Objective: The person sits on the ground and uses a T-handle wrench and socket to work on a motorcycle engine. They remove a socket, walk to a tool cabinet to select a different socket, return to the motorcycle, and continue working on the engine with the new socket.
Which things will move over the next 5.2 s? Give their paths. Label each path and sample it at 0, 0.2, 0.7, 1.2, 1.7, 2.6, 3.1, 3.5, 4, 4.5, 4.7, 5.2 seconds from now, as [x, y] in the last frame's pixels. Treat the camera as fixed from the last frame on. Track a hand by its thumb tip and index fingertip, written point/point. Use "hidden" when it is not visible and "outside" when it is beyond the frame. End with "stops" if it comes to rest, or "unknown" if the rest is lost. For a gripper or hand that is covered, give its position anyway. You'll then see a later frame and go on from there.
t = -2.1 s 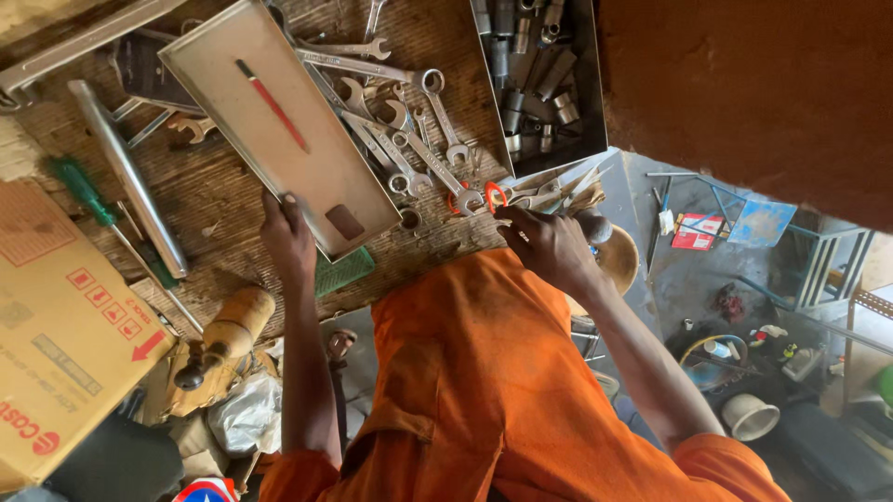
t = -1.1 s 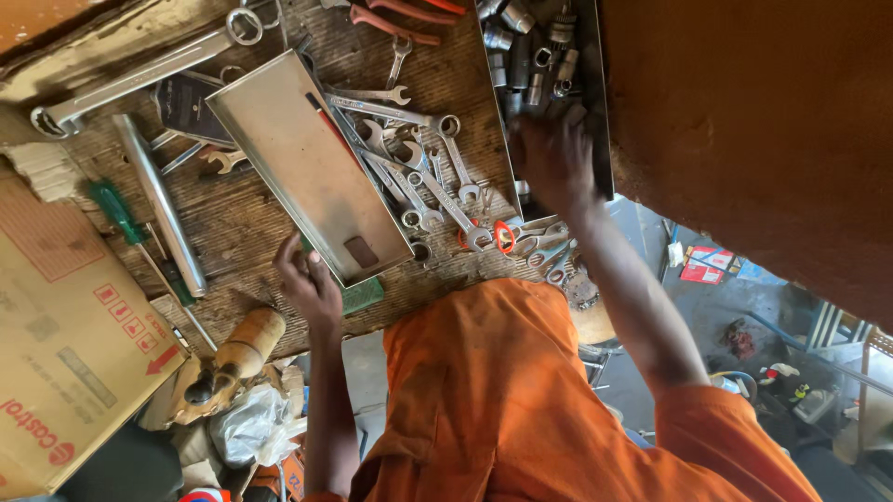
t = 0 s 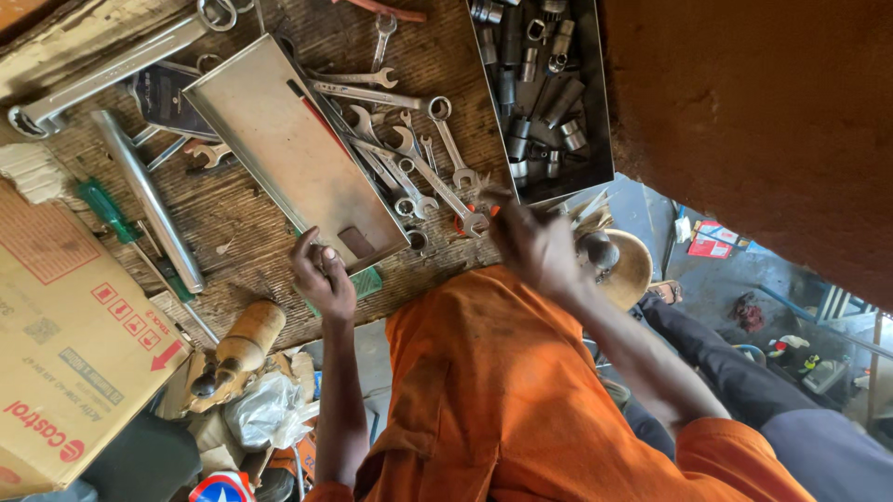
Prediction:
shallow rectangular metal lid: [297, 155] [296, 155] [297, 152] [294, 153] [296, 154] [298, 153] [298, 177] [298, 177] [298, 177] [298, 177] [312, 149] [562, 18]
chrome socket: hidden hidden hidden hidden hidden hidden [540, 214] [555, 264] [542, 289] [546, 311] [534, 305] [464, 350]
left hand: [325, 246]/[312, 229] [326, 244]/[314, 228] [330, 238]/[319, 221] [329, 237]/[319, 220] [330, 238]/[321, 221] [342, 229]/[331, 212] [532, 251]/[516, 193] [521, 294]/[517, 261] [500, 296]/[525, 273] [320, 183]/[274, 172] [315, 189]/[291, 185] [498, 80]/[498, 83]
right hand: [492, 222]/[487, 197] [448, 286]/[442, 270] [452, 292]/[445, 276] [456, 280]/[453, 264] [458, 280]/[455, 266] [536, 78]/[539, 33] [531, 266]/[590, 184] [575, 281]/[583, 223] [584, 323]/[569, 266] [541, 285]/[537, 300] [526, 274]/[530, 307] [568, 287]/[570, 311]

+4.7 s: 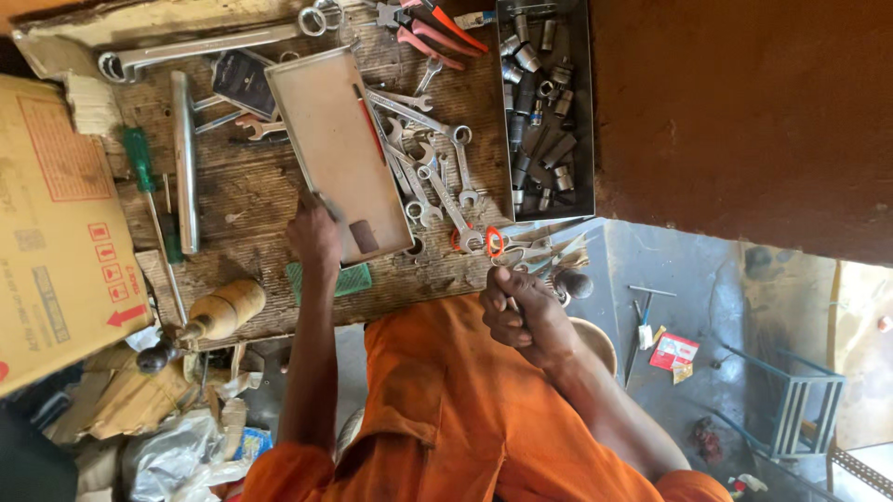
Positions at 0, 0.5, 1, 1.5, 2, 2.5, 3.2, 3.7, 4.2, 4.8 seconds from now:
shallow rectangular metal lid: [339, 156] [558, 99] [543, 114] stops
chrome socket: [511, 300] [437, 347] [376, 385] [324, 418] outside hidden hidden hidden hidden hidden
large sliding T-handle wrench: hidden hidden hidden hidden hidden hidden hidden hidden [507, 428] [534, 443]
left hand: [326, 197]/[307, 188] [501, 142]/[502, 144] [478, 201]/[455, 191] [297, 405]/[318, 370] outside [382, 498]/[370, 501] [492, 453]/[499, 462] [526, 437]/[540, 442] [493, 404]/[501, 401] [493, 405]/[497, 405]
right hand: [508, 270]/[507, 303] [542, 288]/[541, 315] [487, 302]/[481, 285] [319, 454]/[296, 455] outside outside outside [466, 488]/[475, 488] [506, 428]/[505, 436] [515, 436]/[513, 440]

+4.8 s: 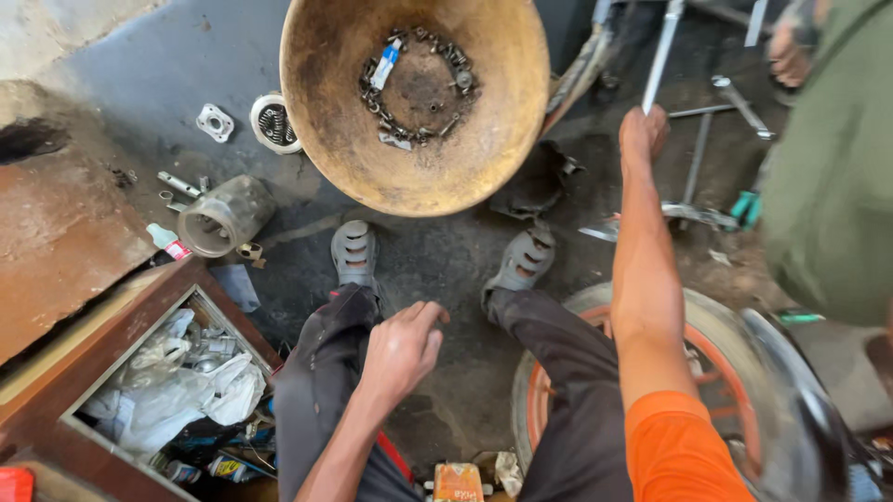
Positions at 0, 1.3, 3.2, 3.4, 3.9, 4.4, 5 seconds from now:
large sliding T-handle wrench: [661, 59] [660, 103] outside outside outside outside outside
left hand: [434, 334]/[439, 321] outside outside outside outside outside outside
right hand: [634, 111]/[643, 112] [652, 203]/[674, 201] outside outside outside outside outside

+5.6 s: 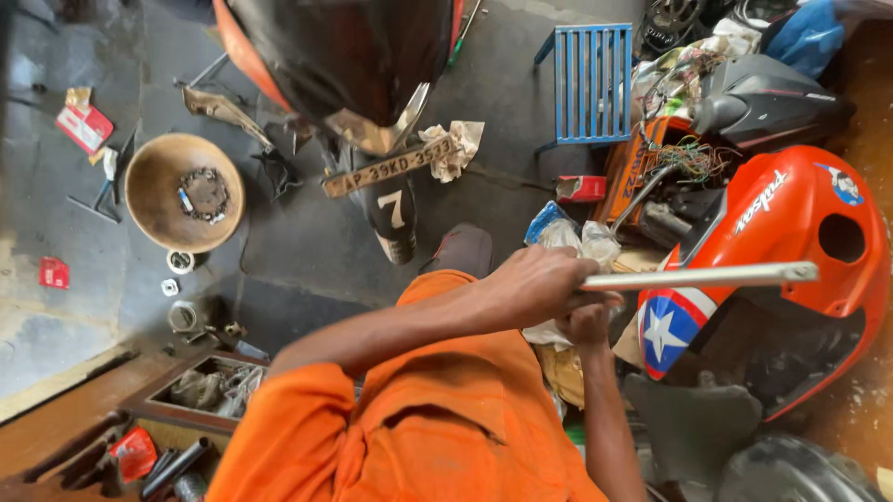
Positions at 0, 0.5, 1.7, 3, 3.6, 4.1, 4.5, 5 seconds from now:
large sliding T-handle wrench: [656, 280] [620, 48] outside outside outside outside outside outside
left hand: [605, 302]/[591, 279] [627, 49]/[600, 28] outside outside outside outside outside outside
right hand: [551, 301]/[561, 299] [642, 173]/[646, 178] outside outside outside outside outside outside

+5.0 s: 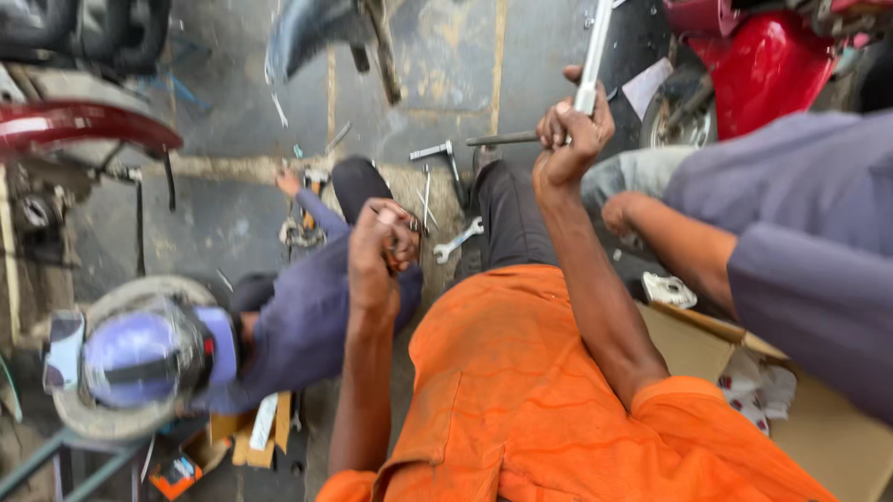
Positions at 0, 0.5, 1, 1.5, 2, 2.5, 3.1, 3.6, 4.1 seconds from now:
chrome socket: [391, 240] outside outside outside hidden hidden hidden outside outside
large sliding T-handle wrench: [593, 67] outside outside outside outside outside outside outside outside
left hand: [385, 212]/[399, 220] outside outside outside unknown
right hand: [567, 113]/[570, 78] outside outside outside outside outside outside outside outside

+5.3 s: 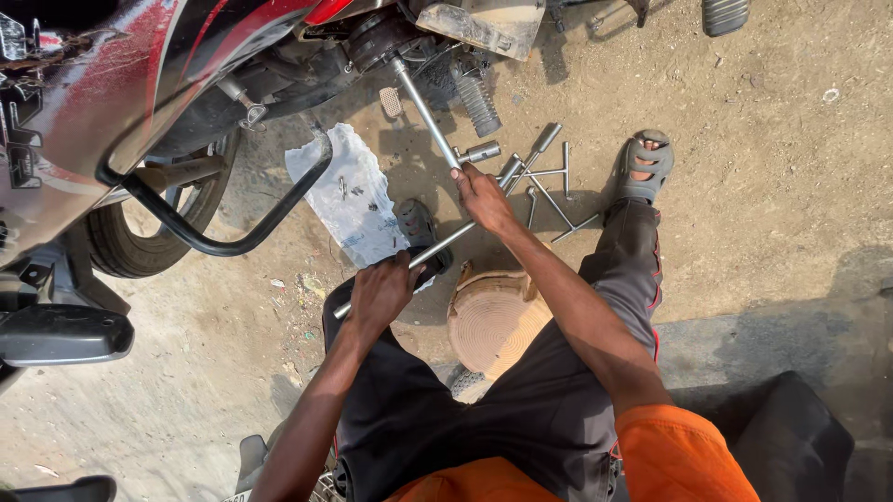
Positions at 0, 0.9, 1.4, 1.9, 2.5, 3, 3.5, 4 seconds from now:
chrome socket: [399, 67] [393, 65] [391, 63] [388, 61] [387, 45] [505, 88] [539, 98] [571, 107]
large sliding T-handle wrench: [440, 139] [428, 133] [424, 128] [417, 129] [428, 133] [536, 124] [664, 157] [664, 157]
left hand: [422, 266]/[404, 266] [391, 262]/[376, 259] [394, 250]/[381, 252] [494, 165]/[493, 143] [578, 215]/[600, 188] [496, 226]/[486, 215] [491, 214]/[493, 191] [469, 233]/[472, 219]
right hand: [444, 163]/[454, 177] [431, 156]/[438, 169] [435, 141]/[443, 180] [423, 158]/[435, 171] [451, 175]/[453, 150] [554, 135]/[564, 119] [551, 162]/[549, 151] [544, 103]/[572, 103]

